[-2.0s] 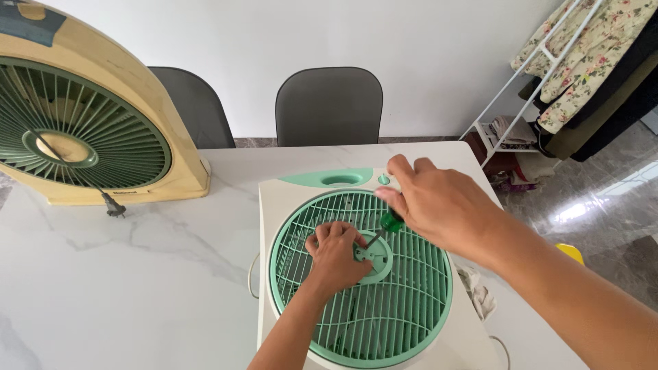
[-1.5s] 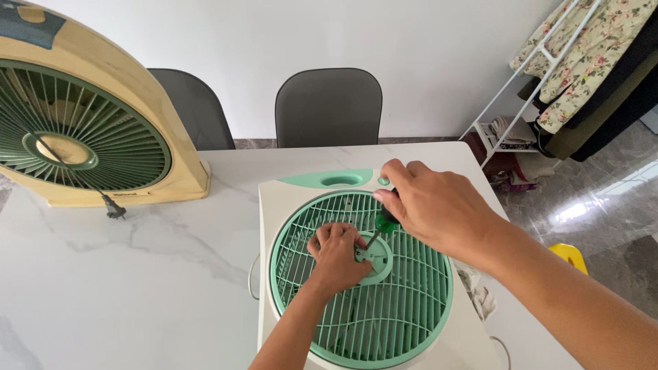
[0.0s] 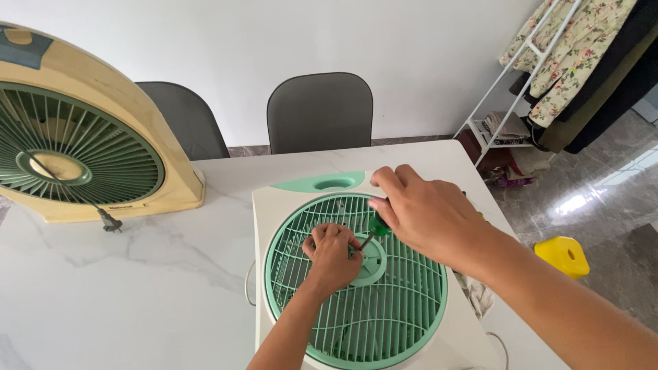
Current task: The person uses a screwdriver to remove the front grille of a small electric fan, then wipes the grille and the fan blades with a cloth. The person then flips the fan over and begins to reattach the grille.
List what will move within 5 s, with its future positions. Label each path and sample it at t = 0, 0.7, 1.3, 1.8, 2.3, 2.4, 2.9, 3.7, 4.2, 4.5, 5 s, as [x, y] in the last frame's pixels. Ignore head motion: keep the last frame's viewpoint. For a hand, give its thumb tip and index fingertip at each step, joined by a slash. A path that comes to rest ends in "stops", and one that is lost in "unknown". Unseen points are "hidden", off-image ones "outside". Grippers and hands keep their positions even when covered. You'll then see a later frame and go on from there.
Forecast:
green and black screwdriver: [377, 226] [383, 220] [501, 184] [563, 199] [556, 196] [554, 190] [488, 180] [374, 220] [359, 225] stops
left hand: [359, 258]/[357, 250] [361, 254]/[356, 248] [406, 221]/[404, 216] [434, 215]/[432, 217] [422, 216]/[419, 216] [425, 208]/[426, 209] [387, 223]/[387, 216] [357, 268]/[344, 250] stops
right hand: [382, 209]/[389, 189] [387, 206]/[392, 191] [525, 166]/[532, 160] [583, 192]/[588, 190] [572, 188]/[576, 186] [570, 183]/[573, 181] [506, 166]/[507, 161] [378, 207]/[381, 197] [360, 224]/[362, 191] [349, 204]/[371, 192] [358, 211]/[371, 188]

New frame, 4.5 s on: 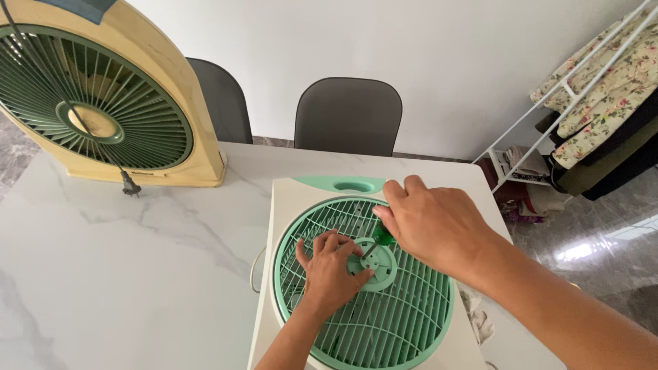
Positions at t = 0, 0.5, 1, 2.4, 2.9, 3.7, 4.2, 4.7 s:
right hand: [378, 211]/[400, 203] [386, 219]/[402, 200] [386, 233]/[381, 213] [383, 215]/[403, 194] [399, 246]/[376, 224] [387, 224]/[401, 190] [388, 222]/[402, 199] [389, 220]/[402, 201]

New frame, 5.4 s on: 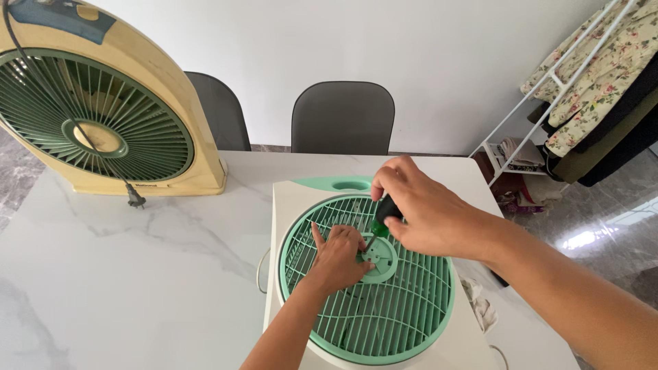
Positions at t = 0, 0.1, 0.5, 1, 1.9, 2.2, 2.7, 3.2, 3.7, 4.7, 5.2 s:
green and black screwdriver: [382, 220] [382, 221] [382, 220] [380, 223] [382, 221] [386, 223] [438, 202] [550, 227] [551, 246] [472, 216] [401, 231]
left hand: [371, 270]/[361, 251] [371, 270]/[361, 252] [371, 269]/[361, 251] [369, 266]/[360, 250] [365, 254]/[359, 249] [367, 256]/[360, 250] [379, 235]/[376, 229] [451, 221]/[451, 223] [429, 230]/[427, 234] [365, 258]/[364, 250] [365, 280]/[354, 253]
right hand: [388, 221]/[380, 197] [385, 223]/[378, 192] [388, 219]/[384, 198] [389, 217]/[381, 209] [393, 220]/[388, 205] [396, 219]/[390, 205] [446, 194]/[452, 180] [578, 223]/[581, 223] [575, 245]/[575, 246] [492, 202]/[491, 195] [403, 216]/[416, 205]

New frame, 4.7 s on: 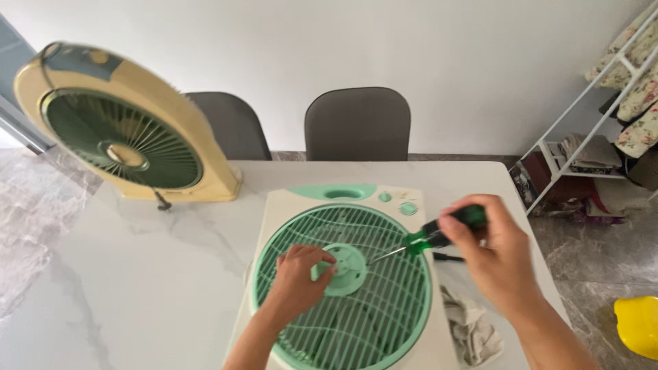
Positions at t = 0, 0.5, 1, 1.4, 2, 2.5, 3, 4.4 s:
green and black screwdriver: [427, 237] [341, 252] [337, 252] [336, 250] [331, 251] [323, 254] [318, 257] [325, 264]
left hand: [333, 273]/[334, 264] [331, 295]/[325, 267] [335, 297]/[331, 271] [334, 296]/[331, 272] [333, 296]/[327, 274] [335, 297]/[327, 271] [331, 288]/[330, 274] [337, 287]/[333, 276]
right hand: [447, 223]/[450, 215] [340, 236]/[359, 225] [334, 238]/[353, 224] [331, 237]/[351, 223] [327, 239]/[346, 223] [317, 246]/[335, 228] [308, 246]/[341, 236] [325, 240]/[344, 221]

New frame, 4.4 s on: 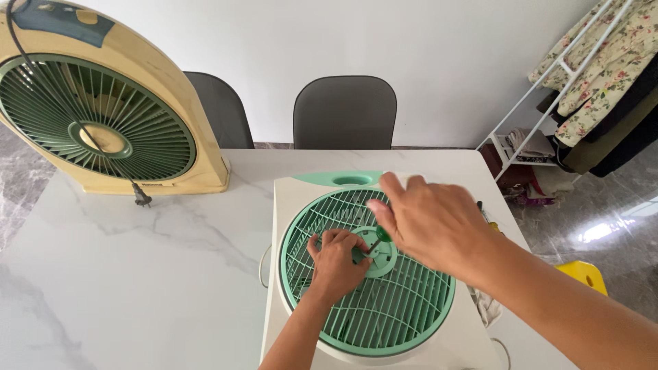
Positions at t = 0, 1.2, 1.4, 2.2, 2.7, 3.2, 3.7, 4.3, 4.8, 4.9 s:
green and black screwdriver: [383, 233] [387, 228] [390, 229] [391, 227] [399, 226] [476, 194] [540, 256] [520, 261] [512, 265] [511, 267]
left hand: [369, 263]/[364, 252] [369, 262]/[363, 253] [370, 260]/[363, 253] [371, 258]/[363, 251] [370, 254]/[363, 247] [393, 234]/[386, 228] [454, 217]/[452, 214] [441, 217]/[443, 217] [452, 210]/[450, 210] [454, 215]/[452, 215]
right hand: [385, 209]/[398, 191] [395, 224]/[389, 206] [388, 225]/[393, 200] [395, 228]/[391, 206] [397, 214]/[396, 199] [488, 181]/[492, 171] [561, 261]/[555, 259] [534, 278]/[518, 280] [506, 288]/[503, 274] [505, 291]/[501, 271]

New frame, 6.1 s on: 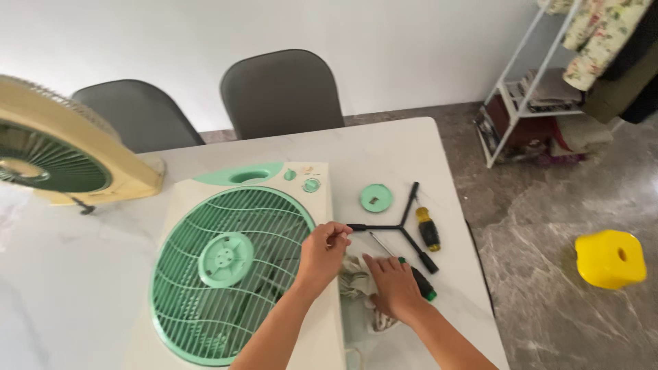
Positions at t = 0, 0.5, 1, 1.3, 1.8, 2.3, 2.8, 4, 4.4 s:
round mint green fan grille: [230, 269] [230, 269] [230, 269] [241, 265] [233, 265] [235, 268] [228, 267] outside outside
crumpled off-white cloth: [365, 290] [358, 258] [310, 259] [316, 256] [312, 255] [318, 250] [313, 245] [180, 238] outside
left hand: [342, 237]/[347, 233] [219, 239]/[222, 233] [189, 253]/[182, 243] [191, 252]/[179, 240] [184, 253]/[171, 244] [182, 253]/[172, 245] [179, 254]/[169, 244] outside outside
right hand: [377, 297]/[370, 262] [373, 241]/[364, 245] [309, 220]/[321, 219] [309, 221]/[328, 227] [303, 218]/[316, 221] [307, 212]/[314, 216] [303, 206]/[310, 210] [177, 161]/[190, 159] outside

